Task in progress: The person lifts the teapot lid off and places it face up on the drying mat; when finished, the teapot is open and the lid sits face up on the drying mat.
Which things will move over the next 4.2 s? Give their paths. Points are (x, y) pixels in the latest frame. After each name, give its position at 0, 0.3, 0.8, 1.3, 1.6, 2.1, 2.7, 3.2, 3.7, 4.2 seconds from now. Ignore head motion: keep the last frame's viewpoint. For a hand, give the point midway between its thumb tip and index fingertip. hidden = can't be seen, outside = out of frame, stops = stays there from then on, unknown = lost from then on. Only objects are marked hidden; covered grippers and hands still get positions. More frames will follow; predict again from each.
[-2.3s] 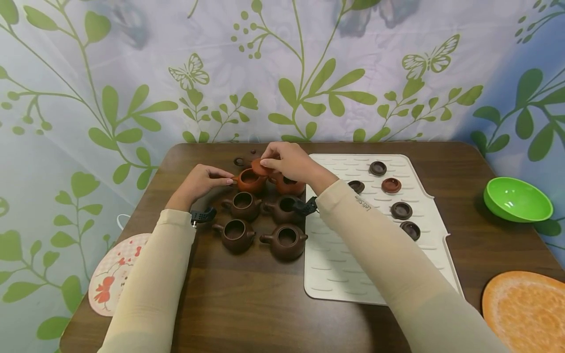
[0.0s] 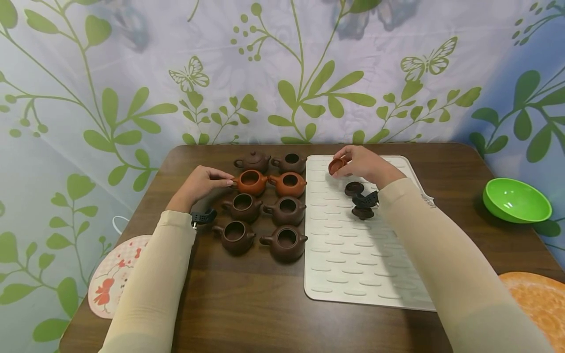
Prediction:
left hand: (237, 182) (236, 182) (236, 182) (237, 182) (237, 182) (236, 181) (231, 169) (239, 160) stops
right hand: (338, 168) (341, 174) (341, 174) (338, 166) (335, 164) (329, 162) (301, 156) (263, 156) (255, 154) (254, 155)

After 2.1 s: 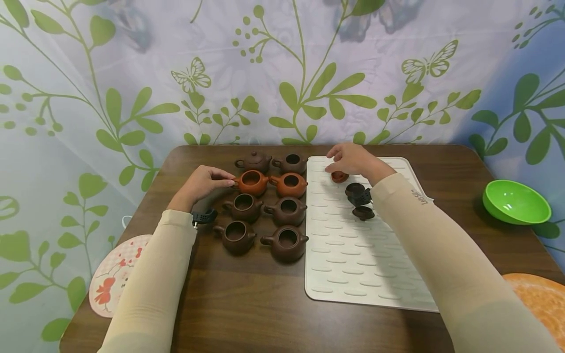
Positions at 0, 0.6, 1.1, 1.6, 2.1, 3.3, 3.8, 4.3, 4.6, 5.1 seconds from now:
dark brown clay teapot lid: (255, 157) (255, 157) (255, 157) (253, 157) (253, 157) (253, 157) (254, 157) (280, 155) (304, 152) (327, 154)
left hand: (238, 182) (232, 169) (240, 161) stops
right hand: (330, 163) (302, 158) (264, 157) (256, 155) (255, 156) (253, 154) (250, 156) (276, 156) (304, 155) (327, 154)

